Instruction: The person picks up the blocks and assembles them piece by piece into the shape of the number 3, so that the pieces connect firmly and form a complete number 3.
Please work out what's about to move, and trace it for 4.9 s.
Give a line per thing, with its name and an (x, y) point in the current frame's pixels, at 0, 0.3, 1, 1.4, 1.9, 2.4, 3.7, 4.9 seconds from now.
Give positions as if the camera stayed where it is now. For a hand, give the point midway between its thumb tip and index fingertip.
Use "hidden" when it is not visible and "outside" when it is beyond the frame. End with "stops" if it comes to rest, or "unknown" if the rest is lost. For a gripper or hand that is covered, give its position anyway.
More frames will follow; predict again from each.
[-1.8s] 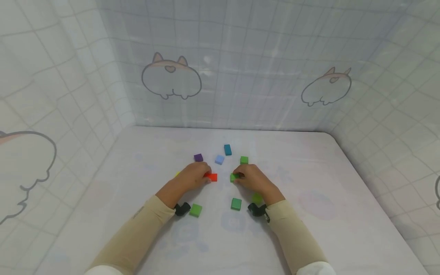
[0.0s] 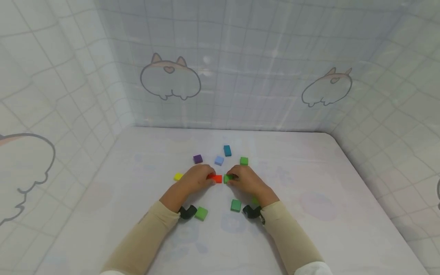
right hand: (221, 181) (221, 181) (220, 180) (220, 180) (220, 180) (220, 179) (227, 169) (237, 160)

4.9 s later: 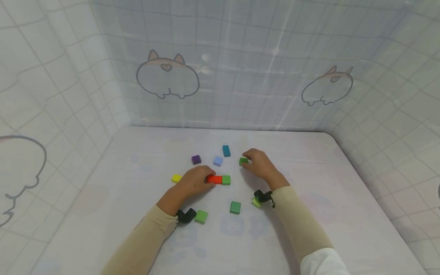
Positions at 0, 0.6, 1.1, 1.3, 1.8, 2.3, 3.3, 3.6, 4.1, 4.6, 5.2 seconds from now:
green square block: (243, 161) (243, 161) (243, 162) (243, 162) (243, 163) (243, 162) (240, 165) (238, 167) (236, 167) (234, 168) (233, 169)
right hand: (236, 161) (239, 160) (240, 161) (239, 161) (239, 163) (239, 164) (236, 167) (235, 168) (232, 169) (230, 170) (229, 171)

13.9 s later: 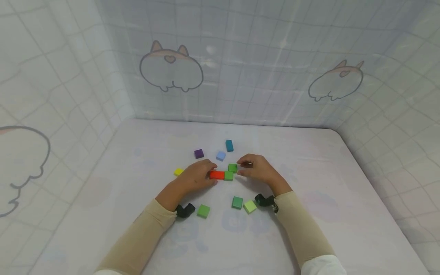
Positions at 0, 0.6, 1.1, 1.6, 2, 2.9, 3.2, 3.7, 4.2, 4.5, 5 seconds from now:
dark green square block: (237, 202) (237, 202) (237, 202) (237, 202) (236, 202) (235, 197) (235, 196) (234, 192) (232, 189) stops
right hand: (232, 170) (235, 179) (234, 190) (233, 203) (233, 206) (231, 201) (231, 199) (230, 195) (229, 193) stops

